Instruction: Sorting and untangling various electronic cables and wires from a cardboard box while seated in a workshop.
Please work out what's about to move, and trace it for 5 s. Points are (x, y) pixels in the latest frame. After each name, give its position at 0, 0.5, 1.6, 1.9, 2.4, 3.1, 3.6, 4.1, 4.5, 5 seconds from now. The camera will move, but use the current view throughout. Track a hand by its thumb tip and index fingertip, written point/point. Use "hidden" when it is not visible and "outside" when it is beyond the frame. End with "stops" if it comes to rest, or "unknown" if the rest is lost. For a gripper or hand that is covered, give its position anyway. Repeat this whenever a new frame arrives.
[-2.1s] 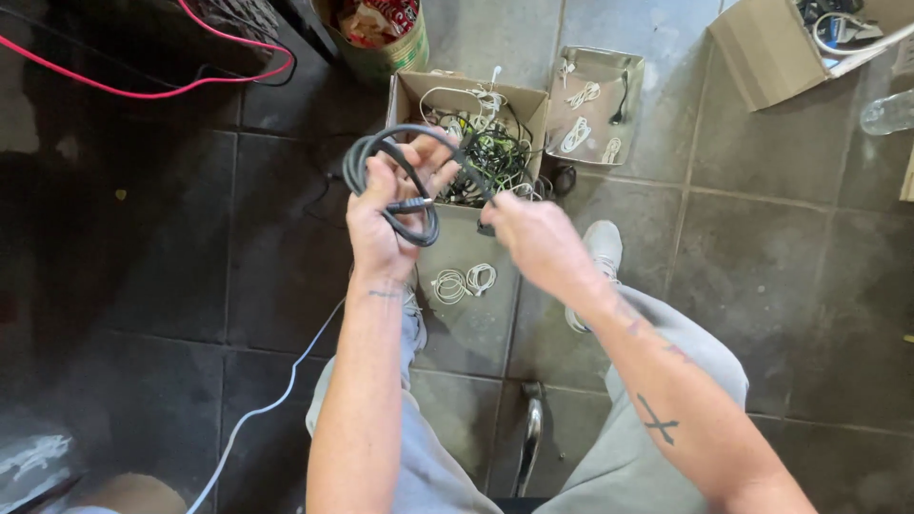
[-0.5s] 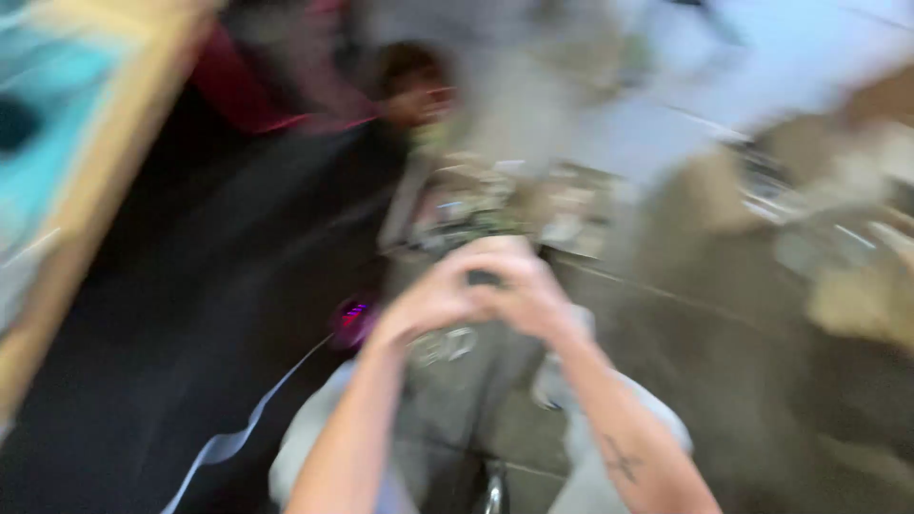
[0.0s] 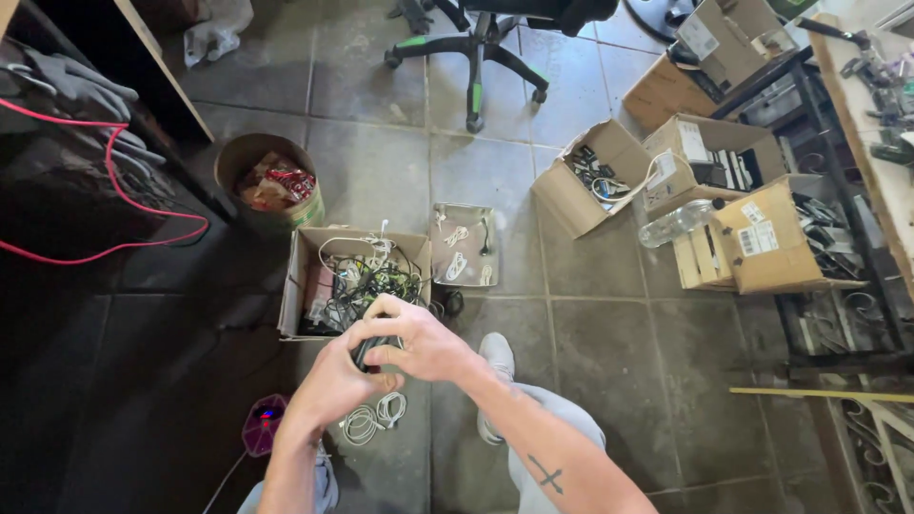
thick black cable: (373, 351) hidden hidden hidden (366, 317) (421, 328) (382, 311) (410, 329) (412, 360) (417, 371)
tan rubber band: hidden outside outside outside hidden hidden (425, 303) (426, 321) (412, 352) (414, 360)
left hand: (394, 383)/(400, 337) (396, 333)/(393, 336) (377, 311)/(383, 313) (373, 313)/(378, 316) (392, 329)/(383, 327) (445, 356)/(426, 350) (412, 331)/(400, 340) (427, 354)/(412, 365) (425, 390)/(403, 397) (415, 407)/(402, 405)
right hand: (366, 357)/(350, 347) (334, 343)/(305, 313) outside outside (374, 318)/(364, 302) (416, 317)/(415, 306) (447, 299)/(423, 271) (431, 336)/(427, 254) (413, 385)/(387, 302) (410, 393)/(386, 322)

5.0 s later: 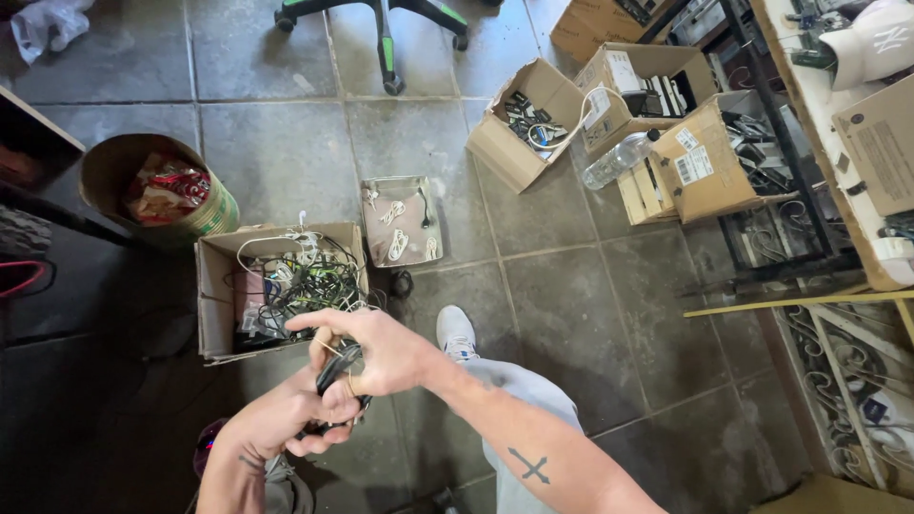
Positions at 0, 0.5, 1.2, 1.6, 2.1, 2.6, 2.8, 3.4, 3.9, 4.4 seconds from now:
thick black cable: (338, 374) (333, 388) (285, 336) (267, 334) (310, 341) (317, 354) (297, 362) (303, 368) (258, 324) (261, 324)
tan rubber band: (340, 360) (346, 349) hidden hidden (343, 303) (333, 324) (333, 329) (333, 352) (317, 334) (303, 324)
left hand: (347, 410)/(332, 411) (353, 411)/(337, 414) (336, 345)/(341, 345) (332, 324)/(331, 347) (356, 363)/(354, 370) (346, 377)/(343, 384) (348, 380)/(344, 377) (356, 359)/(363, 372) (308, 327)/(306, 320) (304, 328)/(297, 327)
right hand: (327, 403)/(288, 329) (335, 382)/(300, 317) (327, 348)/(312, 268) (350, 311)/(332, 247) (343, 342)/(339, 234) (340, 360)/(312, 286) (312, 352)/(296, 326) (315, 375)/(303, 338) (362, 372)/(329, 326) (362, 314)/(343, 261)

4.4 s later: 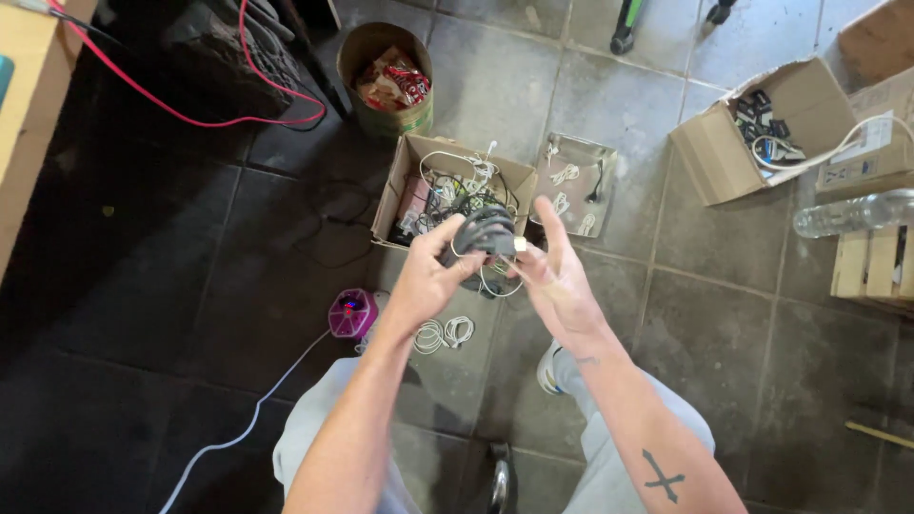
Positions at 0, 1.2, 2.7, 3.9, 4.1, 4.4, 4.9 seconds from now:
thick black cable: (486, 236) (516, 303) (437, 265) (438, 285) stops
tan rubber band: (486, 248) (516, 303) (441, 267) hidden hidden (433, 283) (433, 283)
tangle of black and green cables: (464, 197) (464, 197) (464, 197) (468, 214) (469, 223) (475, 218) (461, 216)
left hand: (486, 253)/(481, 249) (519, 319)/(501, 304) (433, 255)/(441, 264) (461, 241)/(459, 240) (453, 245)/(449, 248) (435, 215)/(436, 211) (403, 215)/(413, 213)
right hand: (546, 264)/(536, 206) (521, 275)/(500, 244) (538, 234)/(532, 202) (595, 217)/(580, 198) (611, 210)/(597, 197) (609, 209)/(597, 193) (601, 214)/(585, 200)

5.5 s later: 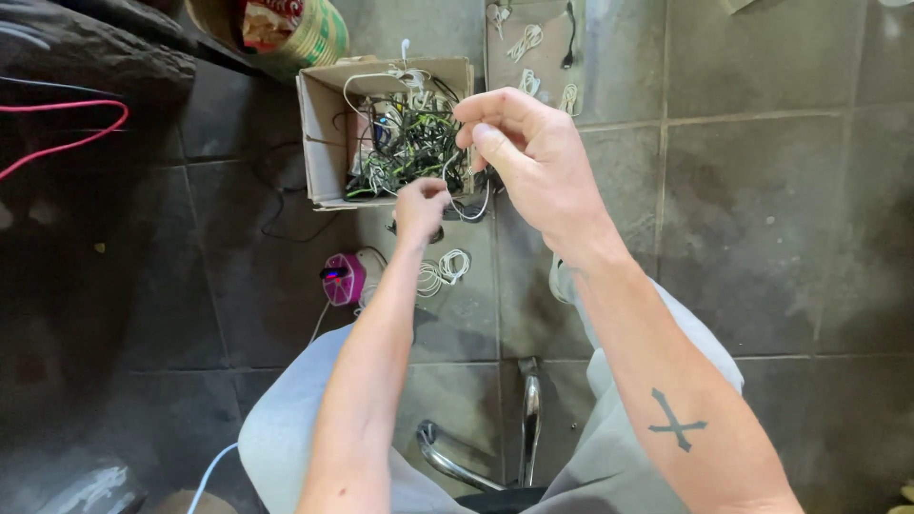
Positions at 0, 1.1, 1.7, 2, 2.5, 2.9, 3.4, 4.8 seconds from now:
white network cable: (464, 191) (350, 208) (272, 165) (280, 150) (322, 91) (367, 56) (440, 140) (348, 84)
left hand: (449, 198)/(448, 186) (341, 217)/(337, 203) (172, 200)/(187, 216) (200, 193)/(216, 209) (290, 187)/(300, 195) (397, 228)/(387, 227) (382, 212)/(380, 232) (328, 200)/(339, 232)
right hand: (480, 136)/(454, 124) (411, 208)/(385, 198) (447, 120)/(442, 118) (434, 102)/(427, 118) (422, 112)/(403, 108) (493, 73)/(425, 77) (432, 115)/(418, 128) (589, 81)/(523, 29)

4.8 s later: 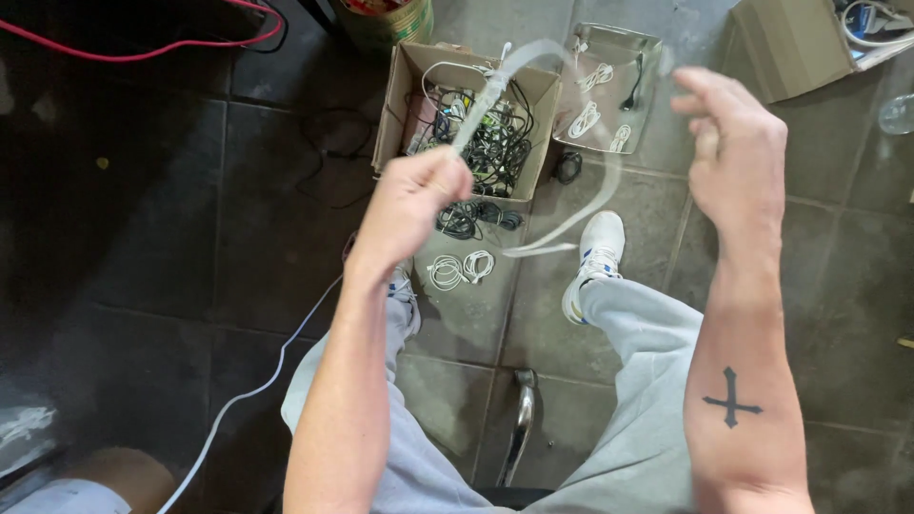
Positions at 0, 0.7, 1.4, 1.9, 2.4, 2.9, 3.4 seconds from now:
white network cable: (564, 71) (469, 172) (532, 202) (465, 153) (459, 244) (532, 192) (447, 183)
left hand: (464, 171)/(461, 203) (414, 123)/(441, 155) (530, 269)/(516, 261) (388, 123)/(443, 104) (465, 165)/(448, 159) (519, 226)/(513, 247) (379, 125)/(436, 123)
right hand: (716, 128)/(680, 69) (476, 221)/(483, 257) (571, 169)/(550, 174) (532, 203)/(519, 211) (502, 264)/(498, 277) (587, 163)/(582, 181) (497, 255)/(498, 258)

